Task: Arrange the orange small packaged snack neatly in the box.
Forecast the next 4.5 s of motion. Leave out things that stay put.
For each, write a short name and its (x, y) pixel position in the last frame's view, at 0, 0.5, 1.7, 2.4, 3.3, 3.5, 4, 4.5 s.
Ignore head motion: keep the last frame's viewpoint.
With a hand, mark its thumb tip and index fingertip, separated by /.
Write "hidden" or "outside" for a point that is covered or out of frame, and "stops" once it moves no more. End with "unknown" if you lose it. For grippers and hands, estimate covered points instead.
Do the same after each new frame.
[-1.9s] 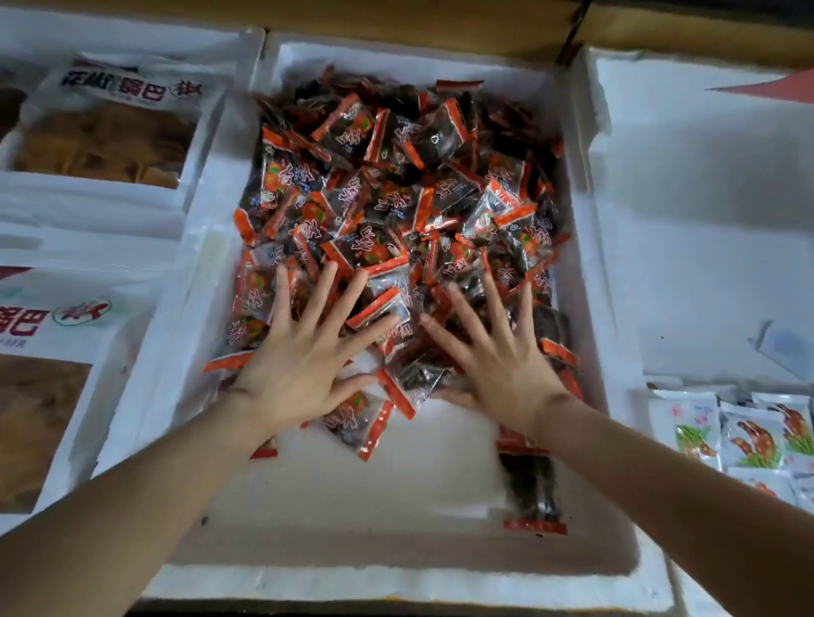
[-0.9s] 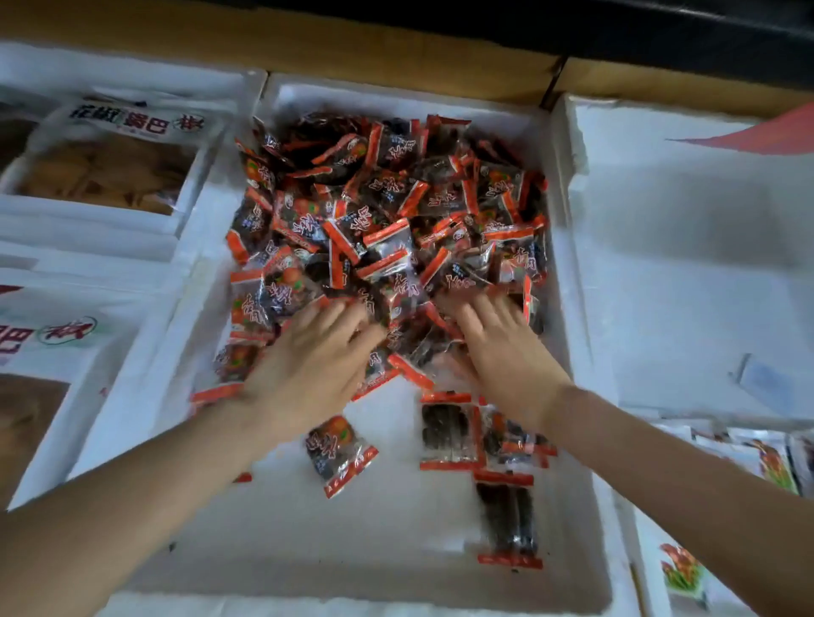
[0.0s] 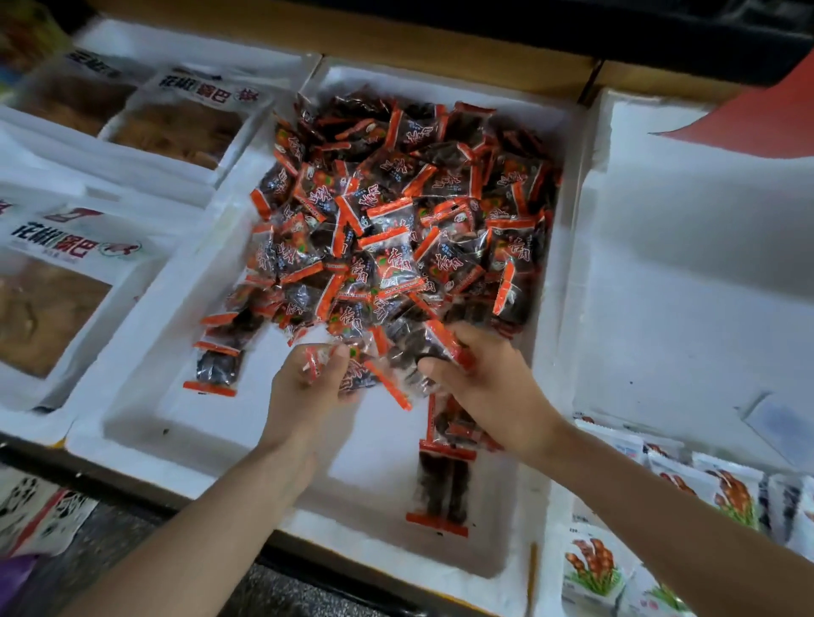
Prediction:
orange-edged snack packet: (341, 370) (387, 416) (370, 441) (338, 401) (231, 306) (184, 295) (87, 327) (125, 330)
orange-edged snack packet: (426, 356) (398, 388) (373, 412) (332, 360) (217, 258) (159, 247) (50, 277) (88, 284)
orange-edged snack packet: (443, 487) (443, 487) hidden (476, 429) (328, 431) (334, 449) stops
orange-edged snack packet: (216, 369) (216, 369) (216, 369) (216, 369) (216, 369) (216, 369) (200, 369) (132, 414)
orange-edged snack packet: (232, 331) (232, 331) (232, 331) (232, 331) hidden hidden hidden (211, 396)
orange-edged snack packet: (458, 424) hidden hidden (441, 414) (445, 403) stops
left hand: (351, 345)/(351, 353) (432, 403)/(412, 392) (345, 395)/(380, 394) (349, 381)/(330, 359) (233, 270)/(220, 258) (180, 264)/(164, 250) (74, 296)/(54, 281) (106, 304)/(92, 291)
right hand: (417, 359)/(426, 364) (412, 382)/(421, 385) (420, 430)/(371, 427) (452, 437)/(447, 359) (294, 429)/(292, 380) (278, 386)/(265, 352) (224, 420)/(221, 350) (222, 394)/(206, 377)

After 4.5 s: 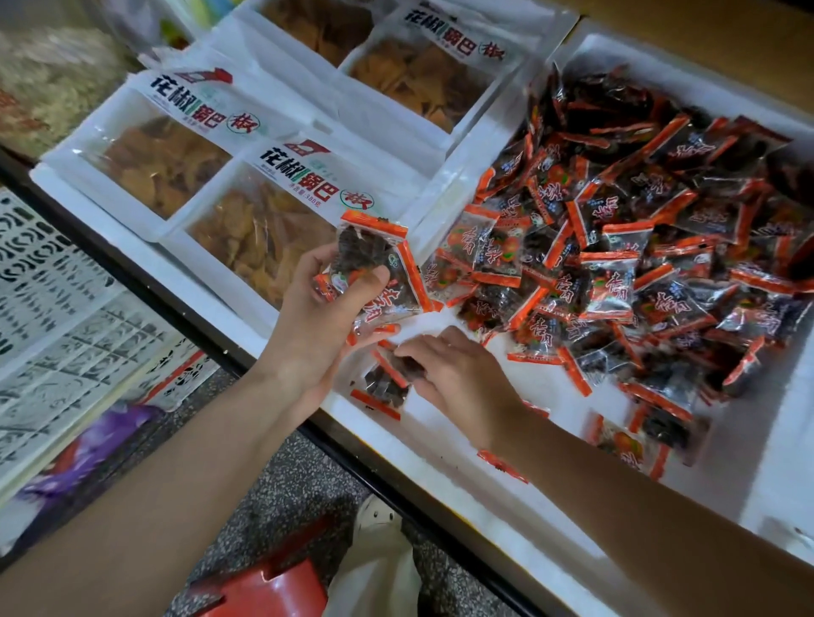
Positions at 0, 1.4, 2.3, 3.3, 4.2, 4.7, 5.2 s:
orange-edged snack packet: (375, 295) (356, 315) (420, 320) (515, 398) (524, 424) (556, 433) (569, 440)
orange-edged snack packet: (368, 248) (350, 270) (420, 273) (522, 342) (527, 365) (565, 381) (582, 383)
orange-edged snack packet: (506, 455) (434, 402) (453, 435) stops
orange-edged snack packet: (401, 365) (411, 392) stops
orange-edged snack packet: (626, 445) (626, 445) (626, 445) (607, 450) (491, 457) stops
orange-edged snack packet: (668, 427) (668, 427) (668, 427) (668, 427) (627, 444) (599, 495) (554, 485)
left hand: (383, 274)/(360, 251) (366, 295)/(350, 270) (434, 302)/(415, 275) (547, 382)/(514, 336) (547, 403)/(518, 359) (590, 423)/(552, 369) (607, 424)/(569, 367)
right hand: (416, 369)/(406, 349) (413, 376)/(422, 333) (508, 433)/(517, 415) (578, 454)/(591, 423) (614, 461)/(641, 397) (594, 513)/(604, 443) (554, 489)/(554, 441)

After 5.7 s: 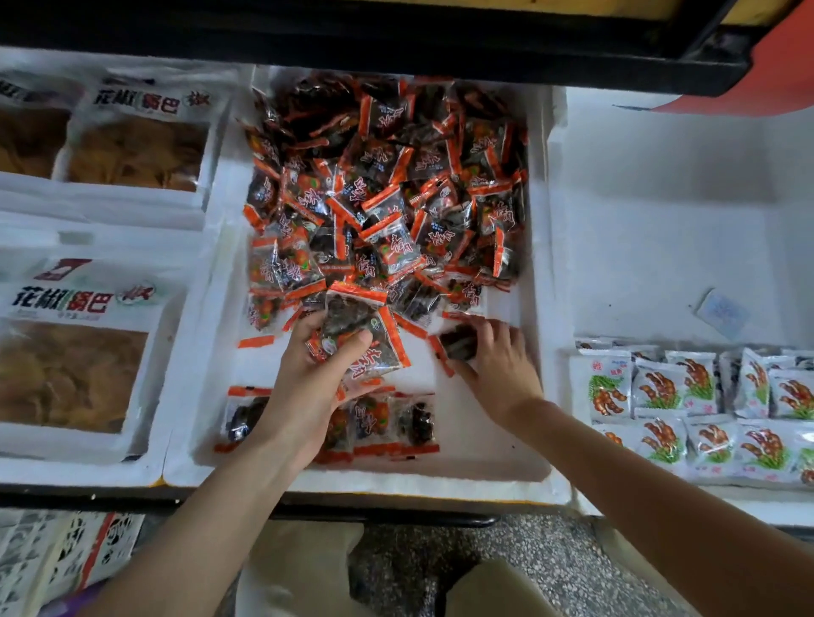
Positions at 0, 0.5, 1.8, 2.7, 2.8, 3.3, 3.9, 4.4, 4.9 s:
orange-edged snack packet: (357, 350) (360, 365) (341, 397) (126, 364) (134, 366) (183, 355) (357, 395) (424, 358) (429, 366)
orange-edged snack packet: (351, 315) (355, 330) (346, 355) (143, 336) (150, 340) (198, 331) (429, 359) (466, 360) (465, 371)
orange-edged snack packet: (455, 346) (453, 387) (472, 430) stops
orange-edged snack packet: (261, 318) (261, 318) (261, 318) (268, 354) (269, 357) (268, 365) (258, 357) stops
left hand: (372, 337)/(351, 307) (366, 348)/(354, 322) (343, 362)/(354, 355) (120, 351)/(137, 333) (135, 355)/(142, 335) (193, 344)/(182, 327) (374, 383)/(369, 367) (433, 363)/(422, 321) (432, 362)/(431, 323)
right hand: (451, 354)/(473, 319) (468, 370)/(468, 350) (361, 376)/(367, 377) (263, 332)/(267, 321) (263, 334)/(266, 323) (260, 343)/(263, 316) (412, 367)/(405, 358) (476, 364)/(478, 319) (472, 354)/(469, 313)

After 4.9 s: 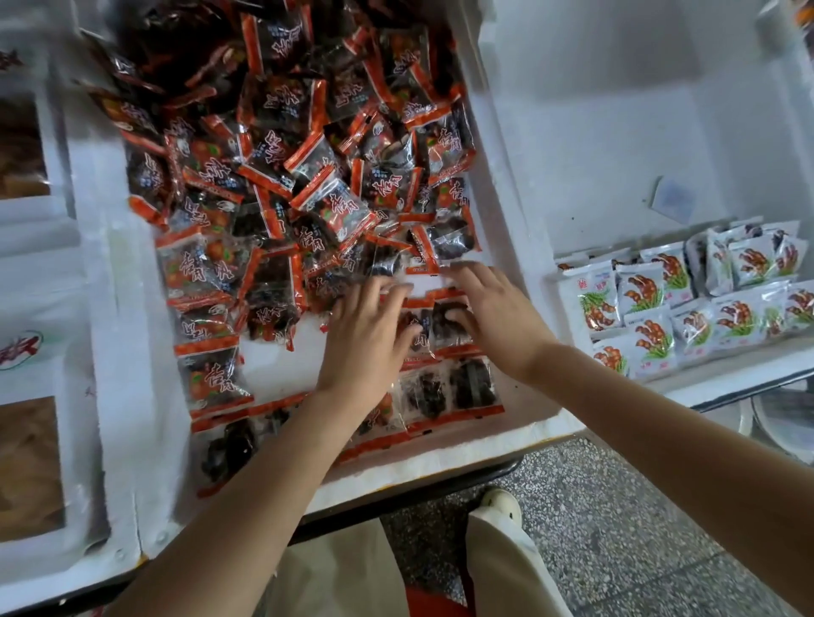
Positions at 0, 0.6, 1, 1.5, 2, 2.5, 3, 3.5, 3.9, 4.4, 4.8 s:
orange-edged snack packet: hidden (380, 272) (326, 314) (327, 345) (330, 352) stops
orange-edged snack packet: (445, 242) (436, 241) (376, 301) (367, 345) stops
small bunch of orange snack packets: hidden hidden hidden hidden (274, 283) (222, 246) (100, 323) (126, 330) (120, 351) (96, 333) (81, 317)
orange-edged snack packet: hidden hidden hidden hidden (335, 247) (293, 276) (166, 369) (174, 373) (169, 397) (158, 380) (164, 316)
orange-edged snack packet: hidden hidden hidden hidden (265, 340) (265, 340) (265, 340) (256, 332) (261, 382) (267, 369) (267, 369)
left hand: (415, 325)/(402, 284) (392, 285)/(385, 247) (361, 321)/(337, 299) (332, 353)/(321, 308) (295, 299)/(282, 234) (224, 234)/(237, 219) (122, 320)/(138, 304) (149, 332)/(147, 304) (144, 351)/(140, 318) (109, 319)/(100, 320) (100, 311)/(94, 295)
right hand: (454, 305)/(440, 262) (455, 244)/(451, 217) (357, 293)/(377, 259) (359, 328)/(362, 302) (340, 263)/(343, 202) (261, 291)/(296, 225) (220, 353)/(215, 296) (258, 341)/(229, 314) (258, 390)/(262, 364) (227, 310)/(233, 251) (188, 268)/(218, 276)

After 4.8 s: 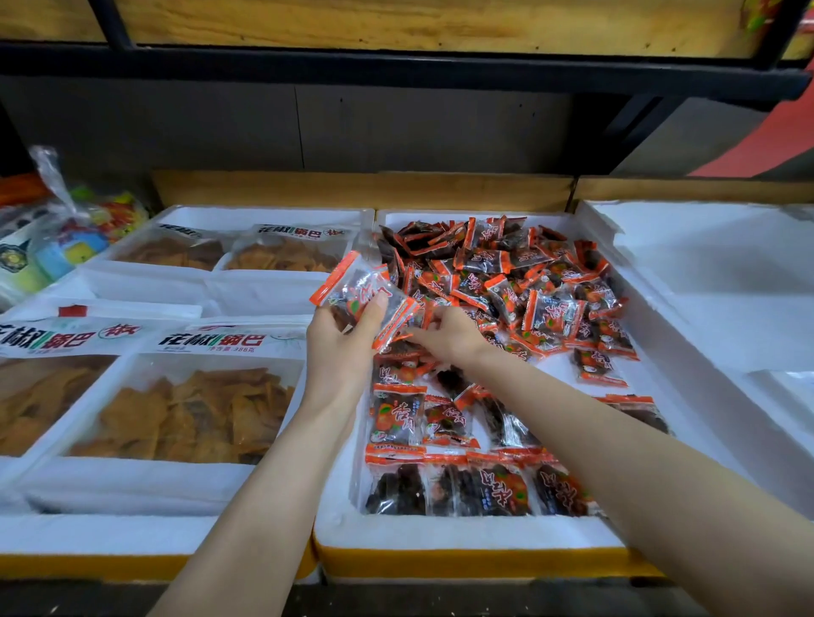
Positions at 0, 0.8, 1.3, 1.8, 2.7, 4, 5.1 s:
small bunch of orange snack packets: (362, 299) (388, 314) (342, 305) (366, 308) (399, 339) (452, 405) (527, 429)
orange-edged snack packet: (404, 321) (430, 318) (443, 376) (402, 459) (429, 474) stops
orange-edged snack packet: hidden hidden hidden hidden (506, 402) (550, 400) (596, 449)
left hand: (383, 290)/(374, 290) (421, 316)/(419, 302) (371, 300)/(358, 292) (396, 306)/(382, 301) (411, 318)/(408, 310) (449, 363)/(443, 360) (525, 452)/(537, 408)
right hand: (402, 329)/(424, 335) (435, 314)/(444, 311) (439, 351)/(444, 368) (387, 473)/(383, 418) (499, 407)/(516, 397) (548, 377)/(564, 397) (588, 423)/(584, 419)

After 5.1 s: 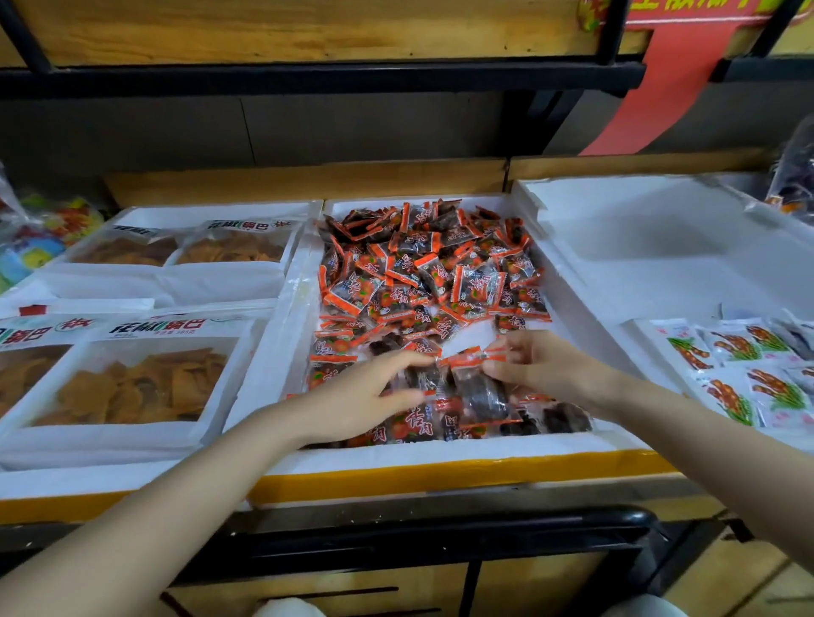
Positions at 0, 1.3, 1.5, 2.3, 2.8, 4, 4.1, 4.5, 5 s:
small bunch of orange snack packets: (420, 379) (415, 423) stops
orange-edged snack packet: (481, 392) (469, 423) stops
orange-edged snack packet: hidden (393, 343) (382, 332) (395, 294) (460, 309) (566, 413) (560, 412) (567, 421) (567, 421)
orange-edged snack packet: hidden (425, 308) (426, 312) (425, 299) (522, 411) (523, 413) (520, 413) (522, 420) (522, 420)
orange-edged snack packet: hidden hidden hidden hidden hidden (449, 328) (449, 328) (429, 316) (410, 306)
orange-edged snack packet: hidden hidden hidden hidden (517, 326) (517, 326) (517, 326) (513, 325) (440, 322)
left hand: (421, 398)/(437, 363) (406, 350)/(411, 336) (399, 342)/(393, 335) (399, 290)/(388, 278) (468, 312)/(455, 302) (532, 423)/(543, 375) (532, 424)/(543, 376) (438, 322)/(436, 294) (417, 328)/(402, 315)
right hand: (477, 372)/(478, 370) (403, 322)/(422, 318) (424, 311)/(445, 312) (428, 282)/(428, 282) (523, 391)/(523, 389) (574, 390)/(565, 387) (576, 395)/(559, 390) (499, 320)/(494, 295) (426, 336)/(453, 331)

